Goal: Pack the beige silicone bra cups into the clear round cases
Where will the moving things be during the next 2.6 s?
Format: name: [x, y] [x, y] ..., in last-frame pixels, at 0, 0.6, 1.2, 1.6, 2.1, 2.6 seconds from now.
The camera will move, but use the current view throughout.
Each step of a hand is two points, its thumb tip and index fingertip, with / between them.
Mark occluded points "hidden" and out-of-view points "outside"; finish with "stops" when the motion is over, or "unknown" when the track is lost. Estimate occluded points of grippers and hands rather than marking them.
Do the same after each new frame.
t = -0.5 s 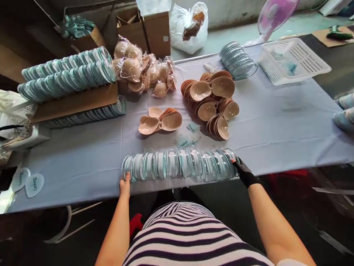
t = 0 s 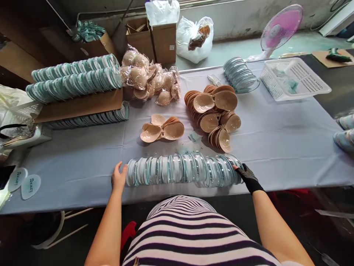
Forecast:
small stack of beige bra cups: [162, 130] [163, 131] [164, 133] [166, 138] [166, 134] [171, 137]
right hand: [234, 165]/[234, 162] [236, 167]/[238, 167] [235, 166]/[238, 167] [235, 167]/[238, 168] [243, 152]/[243, 150] [230, 133]/[227, 135]

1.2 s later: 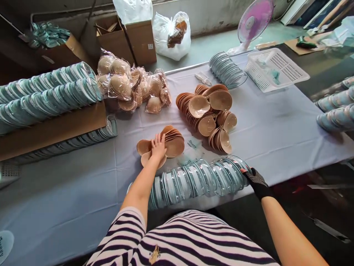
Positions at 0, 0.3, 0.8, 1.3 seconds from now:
small stack of beige bra cups: [161, 146] [164, 151] [164, 148] [170, 151]
left hand: [165, 147]/[164, 136] [166, 159]/[173, 147] [169, 156]/[171, 145] [228, 129]/[218, 122]
right hand: [241, 169]/[242, 168] [240, 169]/[242, 169] [246, 153]/[244, 150] [229, 133]/[225, 136]

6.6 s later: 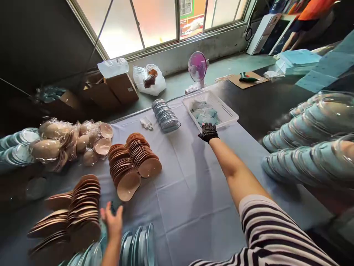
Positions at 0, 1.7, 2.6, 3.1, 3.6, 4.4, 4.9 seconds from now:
row of clear round cases: [102, 253] [102, 253] [105, 262] outside outside stops
handful of teal-printed sachets: [206, 115] hidden [103, 212] stops
pair of beige silicone bra cups: hidden hidden [73, 240] [73, 240] [73, 240] [77, 238] outside

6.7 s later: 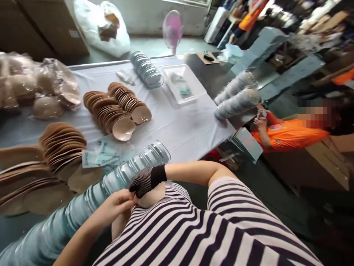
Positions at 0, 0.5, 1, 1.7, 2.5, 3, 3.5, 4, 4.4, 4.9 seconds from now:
pair of beige silicone bra cups: [138, 201] [144, 186] [125, 190] [123, 178] [134, 174] [151, 162] [176, 157] [167, 160] [168, 158] [164, 157]
teal-printed sachet: hidden hidden hidden [129, 150] [133, 176] [152, 169] hidden hidden hidden hidden
left hand: [137, 200]/[133, 210] [135, 199]/[141, 186] [120, 170]/[127, 170] [115, 177]/[117, 172] [112, 169]/[128, 159] [148, 161]/[150, 159] [161, 153]/[163, 151] [161, 158]/[161, 156] [161, 158]/[163, 148] [162, 161]/[164, 143]
right hand: [137, 194]/[136, 197] [141, 166]/[143, 168] [116, 177]/[109, 168] [131, 151]/[131, 149] [126, 160]/[126, 161] [155, 169]/[154, 165] [180, 163]/[182, 155] [175, 168]/[174, 159] [173, 165]/[172, 157] [167, 161]/[169, 157]

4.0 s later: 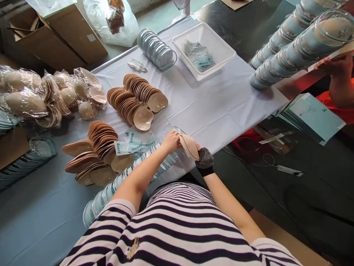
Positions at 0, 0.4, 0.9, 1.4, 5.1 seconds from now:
left hand: [182, 145]/[182, 142] [182, 144]/[183, 135] [184, 147]/[183, 129] [184, 147]/[184, 134] unknown
right hand: [198, 154]/[197, 145] [195, 151]/[194, 142] [189, 147]/[191, 143] [189, 146]/[187, 144] unknown

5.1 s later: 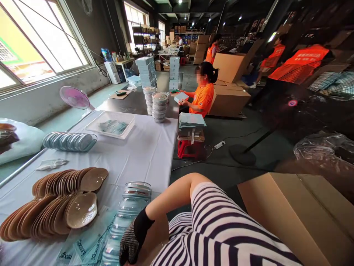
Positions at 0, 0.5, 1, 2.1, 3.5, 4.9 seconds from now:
pair of beige silicone bra cups: hidden [136, 253] outside outside [134, 193] [152, 193]
teal-printed sachet: hidden hidden hidden [89, 241] [133, 198] hidden

